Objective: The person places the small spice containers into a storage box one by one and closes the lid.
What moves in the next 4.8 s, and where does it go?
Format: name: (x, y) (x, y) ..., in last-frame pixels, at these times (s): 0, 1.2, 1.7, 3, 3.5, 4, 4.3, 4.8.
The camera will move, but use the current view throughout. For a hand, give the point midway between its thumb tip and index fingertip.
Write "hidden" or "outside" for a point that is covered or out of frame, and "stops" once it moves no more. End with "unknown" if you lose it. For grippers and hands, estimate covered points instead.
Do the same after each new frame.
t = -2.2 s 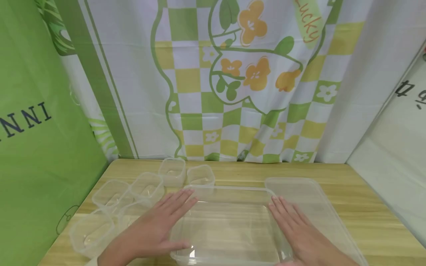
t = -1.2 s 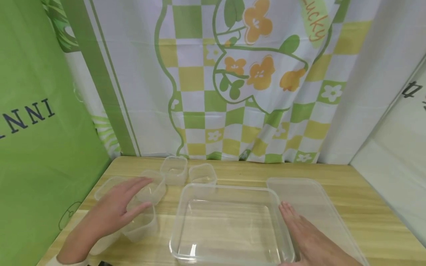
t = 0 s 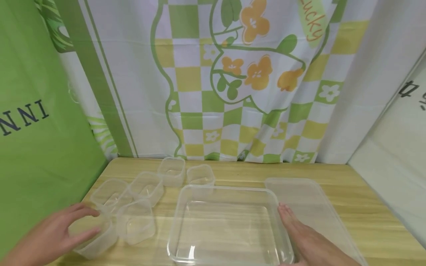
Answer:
small clear square plastic container: (94, 233) (93, 232) (95, 232) (115, 215) (153, 199) (200, 193) (222, 193) (246, 200)
left hand: (105, 221) (90, 239) (85, 242) (105, 227) (145, 212) (192, 204) (212, 203) (236, 207)

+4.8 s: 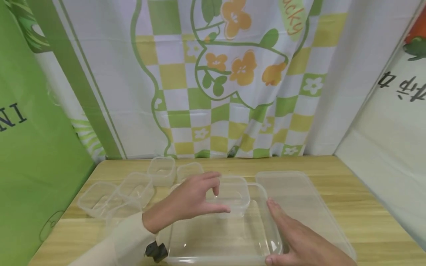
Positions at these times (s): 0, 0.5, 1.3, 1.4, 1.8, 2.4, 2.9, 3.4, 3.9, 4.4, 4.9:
small clear square plastic container: (232, 195) (244, 195) (249, 203) stops
left hand: (225, 203) (237, 202) (243, 208) (244, 209) (245, 210) (246, 209) (249, 207) (248, 200) (231, 191) (199, 193) (160, 204)

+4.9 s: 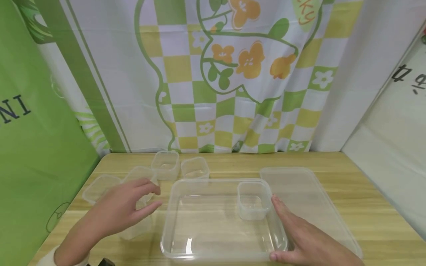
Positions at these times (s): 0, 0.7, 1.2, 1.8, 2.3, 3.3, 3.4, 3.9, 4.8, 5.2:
small clear square plastic container: (133, 222) (133, 222) (133, 222) (133, 222) (132, 216) (133, 216) (133, 216) (132, 216) (134, 200) (139, 198)
left hand: (164, 199) (139, 215) (132, 218) (126, 222) (123, 225) (123, 227) (123, 227) (122, 225) (125, 214) (132, 212)

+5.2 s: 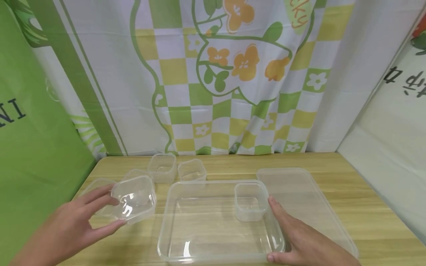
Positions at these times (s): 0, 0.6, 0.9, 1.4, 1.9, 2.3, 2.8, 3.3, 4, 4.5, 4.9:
small clear square plastic container: (134, 199) (148, 202) (163, 208) (188, 218) (205, 224) (215, 227) (224, 231) (231, 230) (240, 234) (247, 234) (256, 234)
left hand: (128, 214) (138, 219) (153, 224) (179, 233) (197, 238) (206, 237) (217, 240) (223, 237) (230, 238) (234, 235) (242, 233)

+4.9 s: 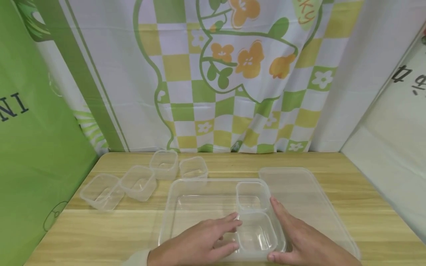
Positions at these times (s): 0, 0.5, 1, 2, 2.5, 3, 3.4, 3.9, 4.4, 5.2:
left hand: (243, 232) (246, 233) (246, 232) (218, 222) (176, 195) (148, 187) (128, 185) (117, 187) (108, 188) (107, 193)

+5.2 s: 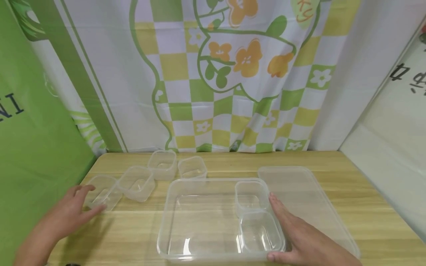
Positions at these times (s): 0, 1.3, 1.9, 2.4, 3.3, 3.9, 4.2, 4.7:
small clear square plastic container: (102, 194) (102, 194) (100, 192) (96, 187) (110, 175) (142, 180) (163, 191) (189, 205)
left hand: (104, 194) (100, 197) (98, 197) (95, 194) (107, 189) (135, 193) (153, 203) (179, 218)

